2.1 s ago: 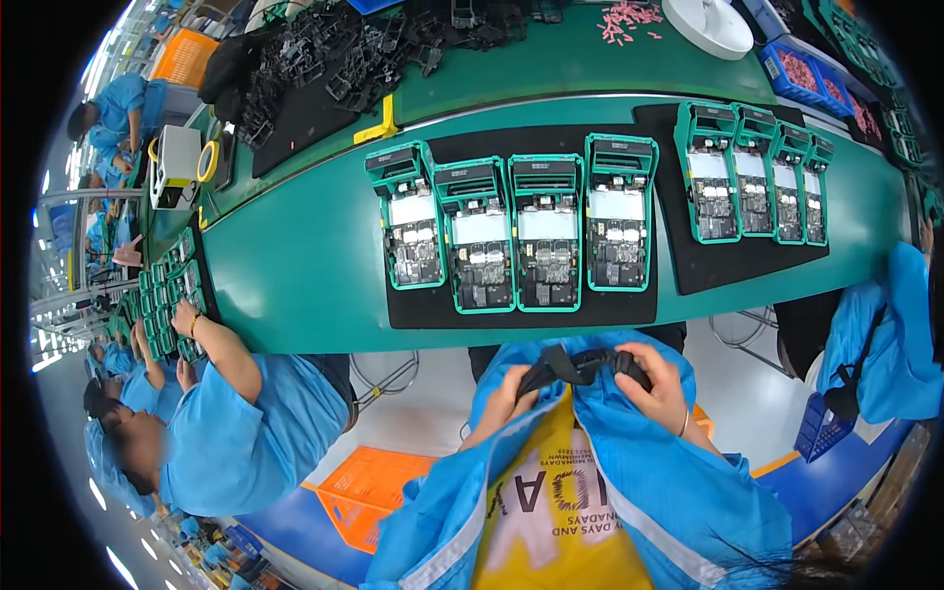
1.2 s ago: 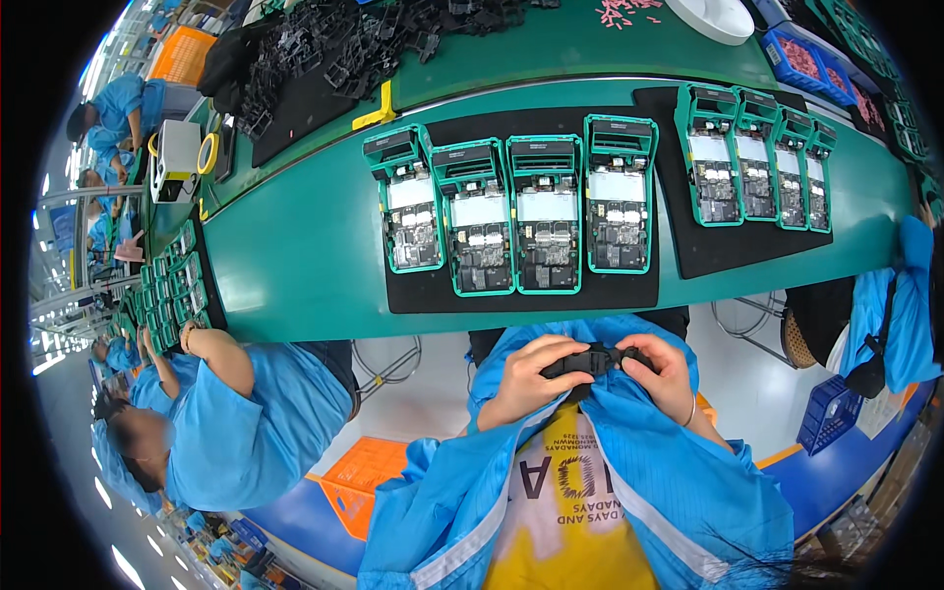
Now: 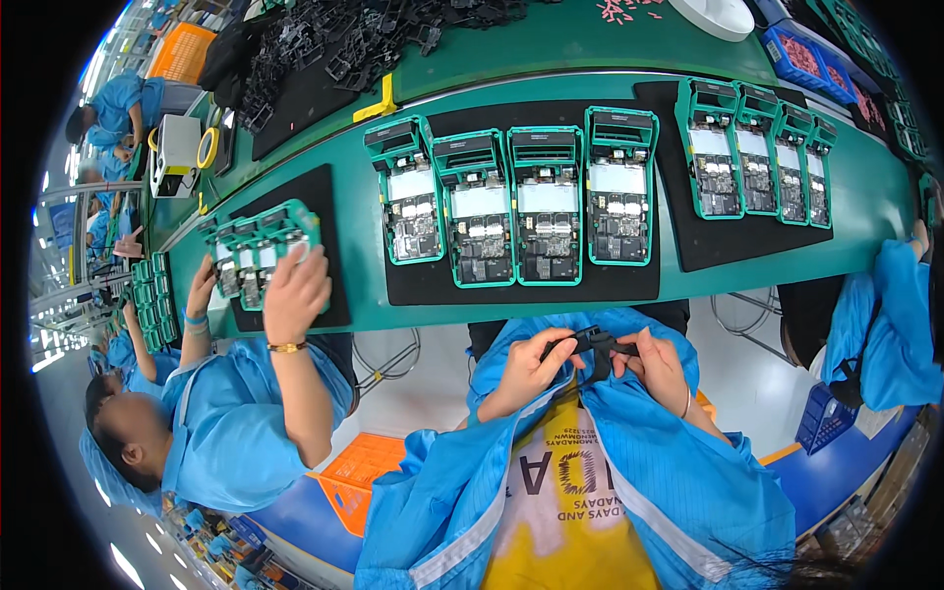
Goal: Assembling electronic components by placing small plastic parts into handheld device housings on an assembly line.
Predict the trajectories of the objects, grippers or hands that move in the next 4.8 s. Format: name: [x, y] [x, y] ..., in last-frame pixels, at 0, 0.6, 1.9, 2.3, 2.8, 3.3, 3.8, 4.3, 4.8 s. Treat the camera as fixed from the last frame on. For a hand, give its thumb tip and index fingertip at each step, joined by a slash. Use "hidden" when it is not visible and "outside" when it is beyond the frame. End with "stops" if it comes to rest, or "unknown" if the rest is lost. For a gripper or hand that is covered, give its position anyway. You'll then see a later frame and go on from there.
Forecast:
left hand: [571, 346]/[575, 338] [576, 350]/[577, 335] [590, 373]/[585, 342] [588, 369]/[583, 344] [578, 348]/[576, 365] [582, 377]/[585, 347] [421, 306]/[421, 285] [463, 330]/[464, 315] [571, 392]/[569, 373]
right hand: [641, 329]/[611, 351] [641, 328]/[610, 346] [607, 371]/[608, 343] [608, 362]/[606, 341] [612, 345]/[598, 344] [613, 360]/[604, 346] [630, 366]/[647, 354] [639, 354]/[643, 348] [628, 364]/[616, 354]

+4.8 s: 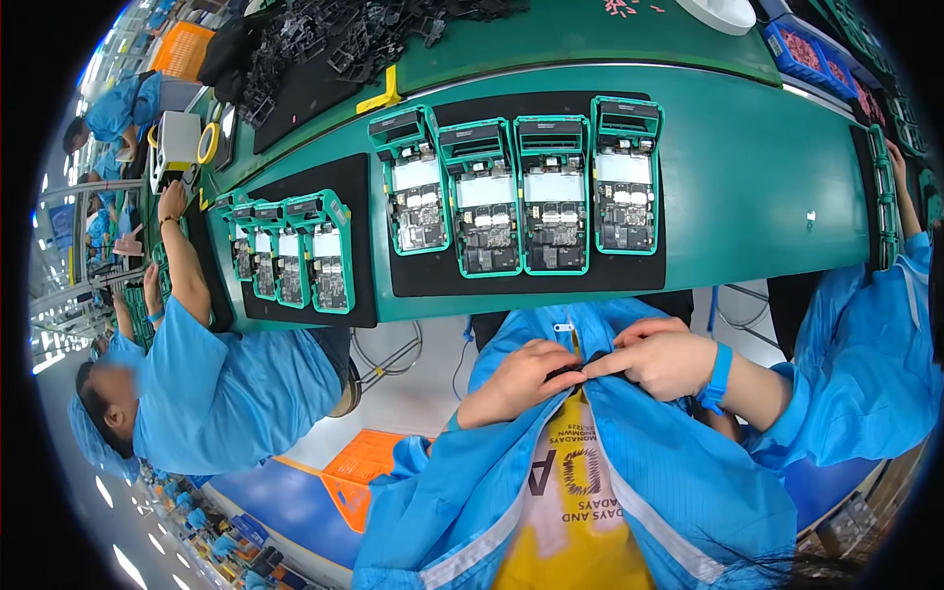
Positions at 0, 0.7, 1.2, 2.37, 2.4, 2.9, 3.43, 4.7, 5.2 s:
left hand: [577, 383]/[575, 364] [576, 390]/[567, 356] [554, 363]/[555, 340] [566, 356]/[540, 332] [569, 359]/[543, 335] [512, 433]/[499, 421] [481, 439]/[485, 434] [380, 330]/[389, 317] [566, 391]/[558, 354]
right hand: [633, 354]/[621, 344] [589, 386]/[588, 367] [659, 307]/[620, 332] [571, 353]/[566, 338] [567, 353]/[563, 341] [584, 331]/[586, 339] [598, 321]/[600, 332] [587, 351]/[596, 356] [581, 352]/[590, 356]

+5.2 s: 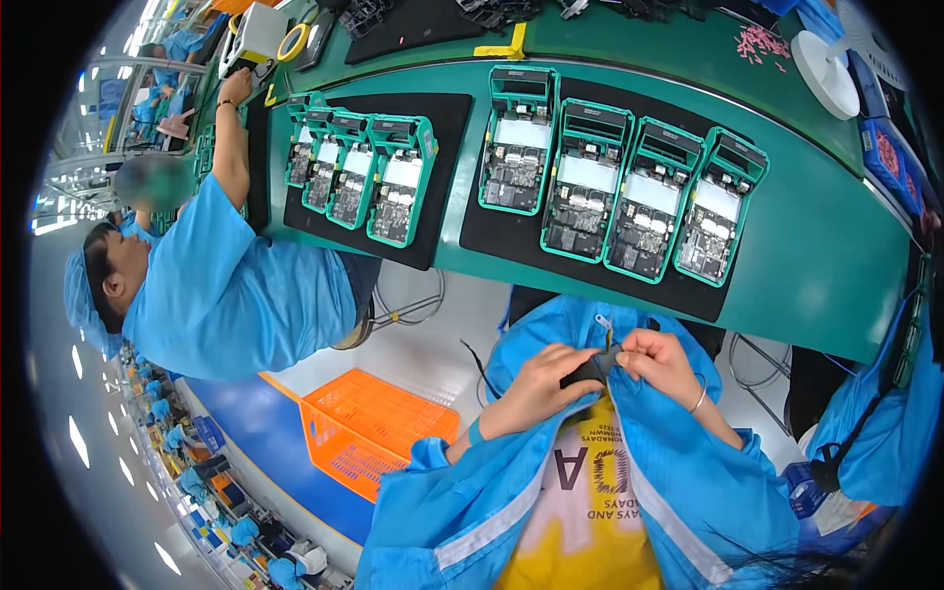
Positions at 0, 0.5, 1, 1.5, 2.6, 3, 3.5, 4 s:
left hand: [593, 392]/[598, 354] [567, 380]/[571, 366] [430, 353]/[436, 348] [383, 369]/[386, 351] [608, 339]/[629, 317] [598, 341]/[623, 326] [607, 366]/[633, 353] [518, 341]/[532, 316]
right hand: [619, 358]/[625, 366] [635, 340]/[633, 357] [687, 410]/[683, 407] [753, 413]/[741, 407] [656, 345]/[664, 331] [654, 351]/[658, 344] [630, 370]/[629, 331] [708, 362]/[701, 367]

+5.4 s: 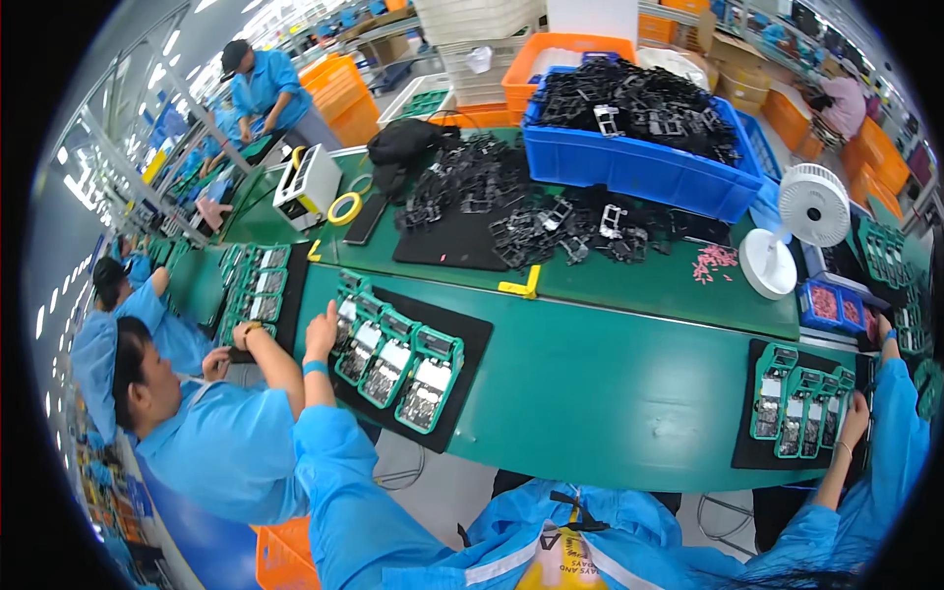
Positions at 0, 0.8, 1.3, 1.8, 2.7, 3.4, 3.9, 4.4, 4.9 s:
black mat with four green device housings: [398, 361] [634, 398] [649, 401] stops
bunch of black plastic frames: hidden hidden hidden hidden [461, 199] [419, 210] [526, 320] [537, 405] [524, 427]
left hand: [328, 306]/[323, 325] [542, 397]/[544, 386] [577, 265]/[584, 271] [506, 239]/[498, 224] [425, 279]/[410, 264] [420, 272]/[409, 260] [503, 316]/[528, 296] [540, 415]/[537, 384] [516, 413]/[518, 404]
right hand: [850, 400]/[850, 393] [730, 393]/[736, 373] [678, 264]/[680, 250] [662, 245]/[665, 233] [459, 227]/[452, 200] [425, 220]/[416, 202] [532, 335]/[532, 299] [562, 430]/[563, 404] [603, 400]/[601, 395]

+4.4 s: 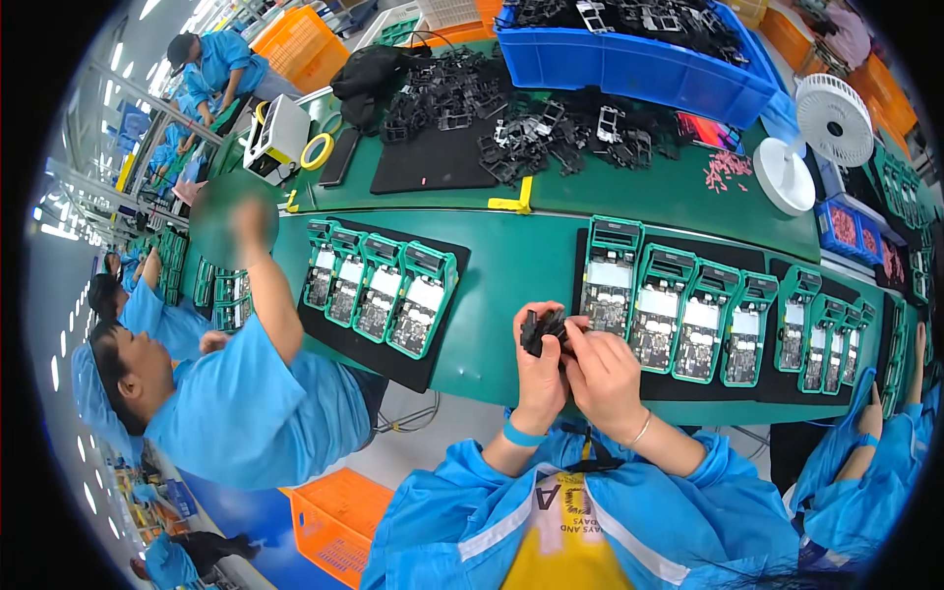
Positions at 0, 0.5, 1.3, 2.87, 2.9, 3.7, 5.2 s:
bunch of black plastic frames: [543, 330] [531, 355] [539, 350] [606, 364] [609, 365] [614, 367] [275, 301]
small black plastic frame: hidden hidden [573, 346] hidden hidden [643, 337] [643, 337]
left hand: [547, 342]/[541, 307] [521, 340]/[522, 330] [554, 347]/[542, 335] [622, 368]/[612, 328] [624, 371]/[615, 329] [619, 361]/[617, 328] [283, 290]/[277, 278]
right hand: [572, 357]/[571, 327] [615, 320]/[612, 315] [574, 363]/[578, 344] [629, 361]/[619, 345] [631, 362]/[622, 349] [690, 365]/[694, 354] [746, 369]/[750, 359]

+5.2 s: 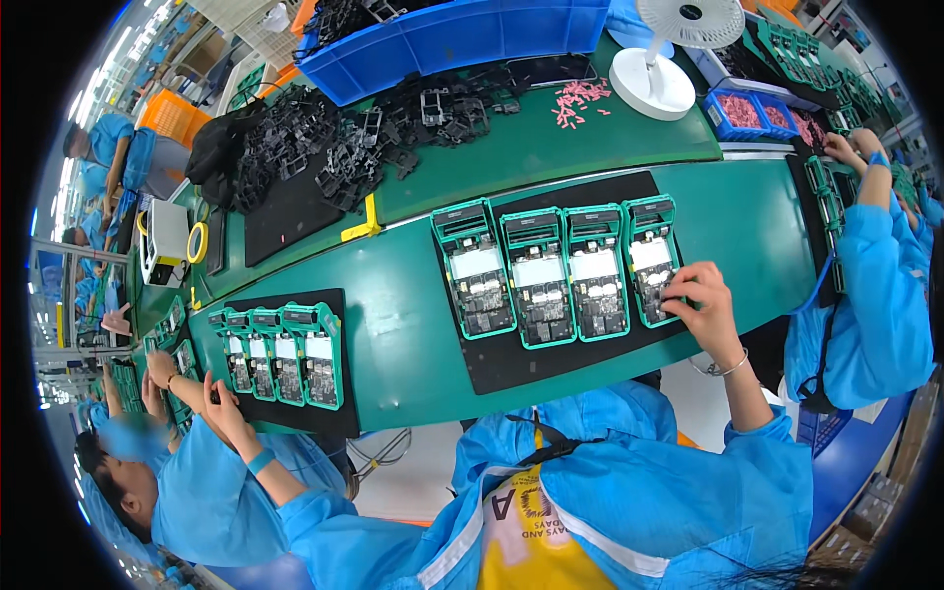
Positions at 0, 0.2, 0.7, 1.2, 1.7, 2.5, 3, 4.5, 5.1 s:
black mat with four green device housings: [565, 277] [566, 276] [616, 265] [728, 240] stops
black mat with four green device housings: [283, 361] [285, 356] [284, 357] [344, 338] [405, 310] [541, 280] stops
bunch of black plastic frames: [215, 395] [217, 393] [221, 387] [274, 402] [321, 403] [409, 387] [459, 376] [446, 385] [470, 376]
small black plastic frame: hidden hidden hidden hidden hidden hidden [475, 356] [478, 316] [478, 316]
left hand: [217, 382]/[210, 373] [223, 372]/[215, 365] [225, 367]/[231, 374] [268, 376]/[273, 369] [321, 381]/[321, 370] [416, 364]/[424, 349] [448, 379]/[455, 352] [402, 376]/[425, 374] [426, 366]/[451, 366]
right hand: [675, 302]/[675, 291] [687, 269]/[689, 246] [710, 237]/[702, 246] [793, 203]/[794, 191] [519, 314]/[517, 284] [643, 287]/[650, 260] [488, 364]/[485, 353] [545, 316]/[545, 315] [551, 318]/[549, 316]

